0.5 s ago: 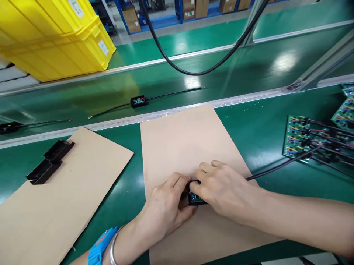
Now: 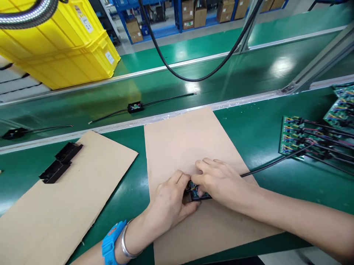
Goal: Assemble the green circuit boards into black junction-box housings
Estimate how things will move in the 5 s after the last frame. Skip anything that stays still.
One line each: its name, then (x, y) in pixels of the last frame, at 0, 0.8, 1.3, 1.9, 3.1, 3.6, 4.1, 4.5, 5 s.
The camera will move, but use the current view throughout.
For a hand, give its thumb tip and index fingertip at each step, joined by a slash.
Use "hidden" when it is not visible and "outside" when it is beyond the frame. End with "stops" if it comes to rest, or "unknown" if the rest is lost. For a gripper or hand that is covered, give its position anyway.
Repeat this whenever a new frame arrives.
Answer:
left hand: (194, 200)/(192, 186) (185, 191)/(188, 193) (180, 195)/(189, 195) (177, 196)/(191, 190) (190, 205)/(204, 194) (192, 203)/(203, 197) (197, 203)/(206, 194) (201, 207)/(205, 197) (200, 208)/(206, 192)
right hand: (198, 183)/(199, 187) (196, 187)/(200, 188) (197, 187)/(201, 188) (192, 187)/(192, 182) (225, 181)/(219, 188) (217, 184)/(214, 187) (223, 180)/(220, 189) (216, 182)/(221, 191) (222, 184)/(214, 182)

